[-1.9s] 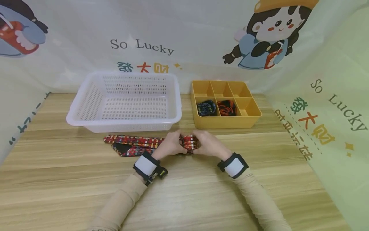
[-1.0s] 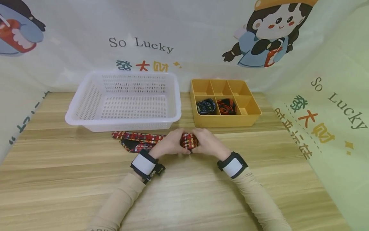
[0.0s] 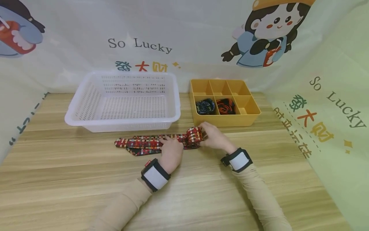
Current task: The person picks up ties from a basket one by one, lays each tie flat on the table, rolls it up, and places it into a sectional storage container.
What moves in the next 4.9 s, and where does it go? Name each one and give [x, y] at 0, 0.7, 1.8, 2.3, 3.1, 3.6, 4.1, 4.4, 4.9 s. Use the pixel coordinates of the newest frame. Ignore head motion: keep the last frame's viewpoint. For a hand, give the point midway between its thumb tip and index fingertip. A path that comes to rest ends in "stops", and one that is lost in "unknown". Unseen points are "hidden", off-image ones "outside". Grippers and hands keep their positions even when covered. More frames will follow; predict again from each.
red multicolored plaid tie: [163, 141] [163, 138] [165, 139] [186, 141] [171, 139] [188, 138] [189, 139] stops
left hand: [173, 143] [183, 140] [184, 142] [175, 143] [186, 142] [182, 138] stops
right hand: [194, 135] [187, 139] [186, 143] [188, 139] [191, 139] [190, 135] [188, 139] [188, 141] [185, 141]

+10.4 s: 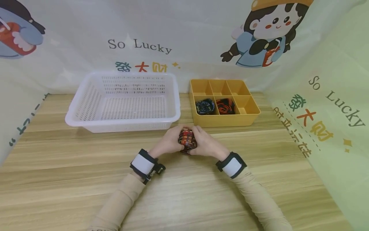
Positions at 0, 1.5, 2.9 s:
red multicolored plaid tie: [187, 139] [185, 141] [253, 90]
left hand: [182, 135] [177, 131] [198, 123]
right hand: [184, 137] [178, 138] [246, 92]

